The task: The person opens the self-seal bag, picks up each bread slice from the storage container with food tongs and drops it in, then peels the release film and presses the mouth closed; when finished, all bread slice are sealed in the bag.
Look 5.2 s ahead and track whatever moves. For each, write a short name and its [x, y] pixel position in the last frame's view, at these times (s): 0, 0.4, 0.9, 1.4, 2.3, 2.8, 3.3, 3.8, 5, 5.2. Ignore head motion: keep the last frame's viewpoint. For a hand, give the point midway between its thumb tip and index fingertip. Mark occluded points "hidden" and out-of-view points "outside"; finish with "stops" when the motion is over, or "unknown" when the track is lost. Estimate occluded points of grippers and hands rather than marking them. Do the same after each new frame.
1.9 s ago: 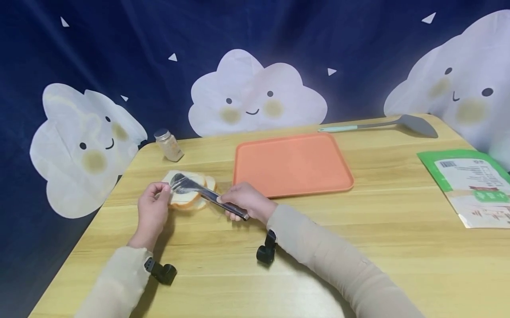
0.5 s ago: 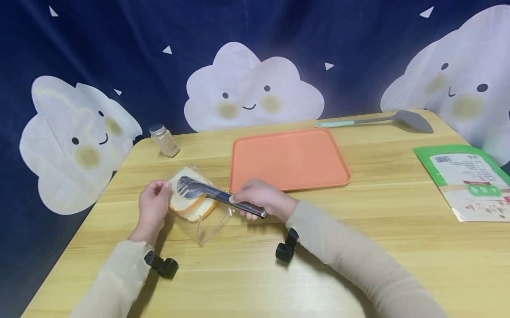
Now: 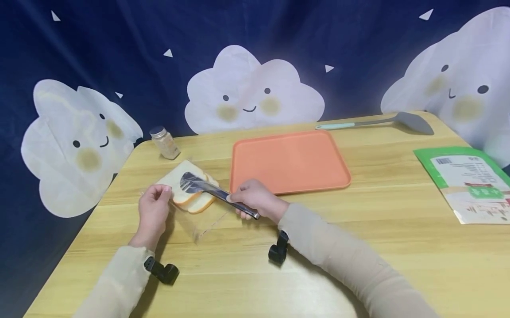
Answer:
metal food tongs: [218, 193] [213, 193] [223, 192] [218, 197] [264, 177] [306, 156] [352, 155] [372, 156] [381, 159] [380, 159]
clear self-seal bag with bread slices: [190, 193] [188, 190] [191, 193] [189, 197] [180, 189] [181, 189] [179, 190] stops
thin release film strip: hidden hidden hidden hidden [223, 187] [224, 192] stops
left hand: [167, 189] [166, 191] [169, 188] [165, 187] [155, 185] [167, 191] [164, 192] stops
right hand: [229, 203] [223, 203] [235, 202] [231, 207] [276, 188] [315, 169] [358, 165] [378, 167] [389, 171] [386, 172]

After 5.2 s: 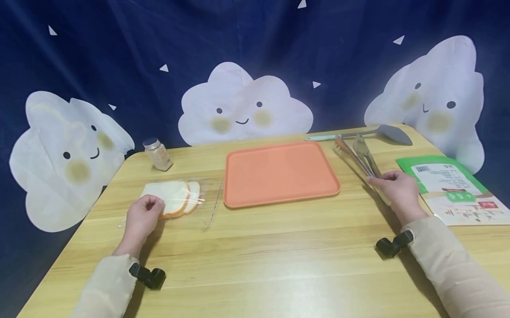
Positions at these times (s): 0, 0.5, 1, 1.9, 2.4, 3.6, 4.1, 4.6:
clear self-seal bag with bread slices: [175, 199] [177, 197] [168, 196] [168, 196] [161, 195] [174, 193] stops
thin release film strip: [216, 203] [215, 206] [215, 206] [215, 206] [215, 204] [227, 210] stops
left hand: [158, 204] [154, 200] [164, 169] [209, 171] [212, 183] [225, 181] [226, 182] [228, 185]
right hand: [372, 178] [378, 168] [334, 158] [251, 171] [238, 176] [229, 182] stops

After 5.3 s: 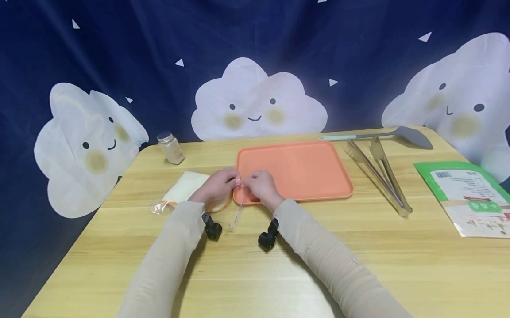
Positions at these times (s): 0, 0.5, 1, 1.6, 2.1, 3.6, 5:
thin release film strip: [240, 208] [239, 208] [238, 208] [241, 208] [241, 207] [242, 205] [236, 193]
left hand: [237, 183] [238, 182] [238, 182] [238, 182] [237, 182] [235, 179] [220, 170]

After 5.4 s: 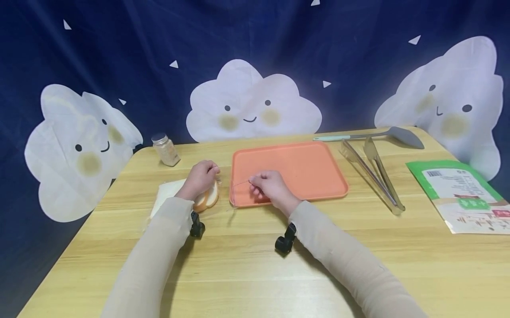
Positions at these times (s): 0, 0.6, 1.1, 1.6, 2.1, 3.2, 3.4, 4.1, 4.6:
thin release film strip: [233, 191] [237, 192] [244, 196] [252, 198] [256, 200] [266, 203] [271, 202] [295, 223] [301, 217]
right hand: [247, 182] [255, 185] [264, 190] [273, 192] [280, 196] [305, 204] [314, 204] [320, 198] [324, 189]

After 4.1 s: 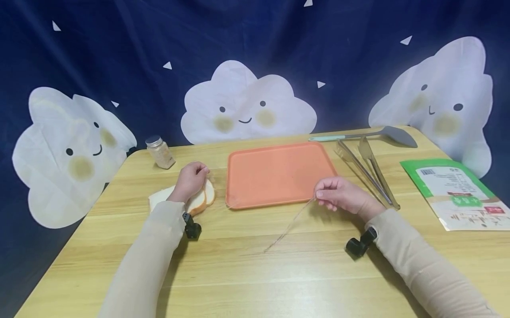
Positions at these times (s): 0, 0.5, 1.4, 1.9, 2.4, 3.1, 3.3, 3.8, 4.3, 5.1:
clear self-seal bag with bread slices: [190, 200] [190, 200] [190, 199] [189, 198] [191, 196] [183, 185] [179, 183] [202, 170] [206, 166] [214, 158]
thin release film strip: [292, 224] [297, 218] [301, 216] [302, 214] [303, 214] [296, 231] stops
left hand: [205, 171] [205, 171] [205, 171] [204, 169] [202, 163] [182, 144] [176, 138] [180, 123] [186, 117] [188, 106]
right hand: [316, 199] [321, 189] [323, 190] [331, 180] [328, 174] [305, 180] [299, 183] [285, 191] [269, 187] [270, 149]

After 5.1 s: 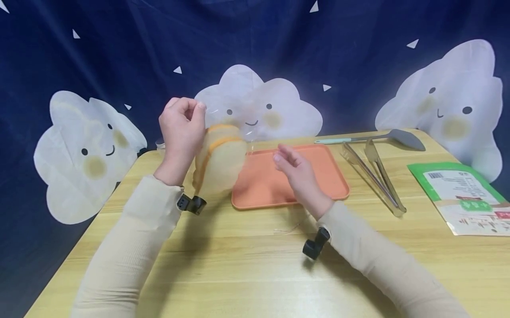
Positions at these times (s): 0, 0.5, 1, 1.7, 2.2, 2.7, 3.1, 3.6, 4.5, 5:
clear self-seal bag with bread slices: [221, 158] [232, 157] [255, 160] [264, 165] [268, 168] [268, 174] [269, 169] [272, 167] [273, 175] [274, 176]
left hand: [197, 108] [209, 109] [220, 122] [235, 133] [232, 134] [240, 136] [224, 135] [227, 134] [230, 143] [230, 146]
right hand: [275, 150] [274, 134] [281, 132] [286, 137] [297, 136] [294, 137] [305, 134] [311, 131] [316, 134] [319, 138]

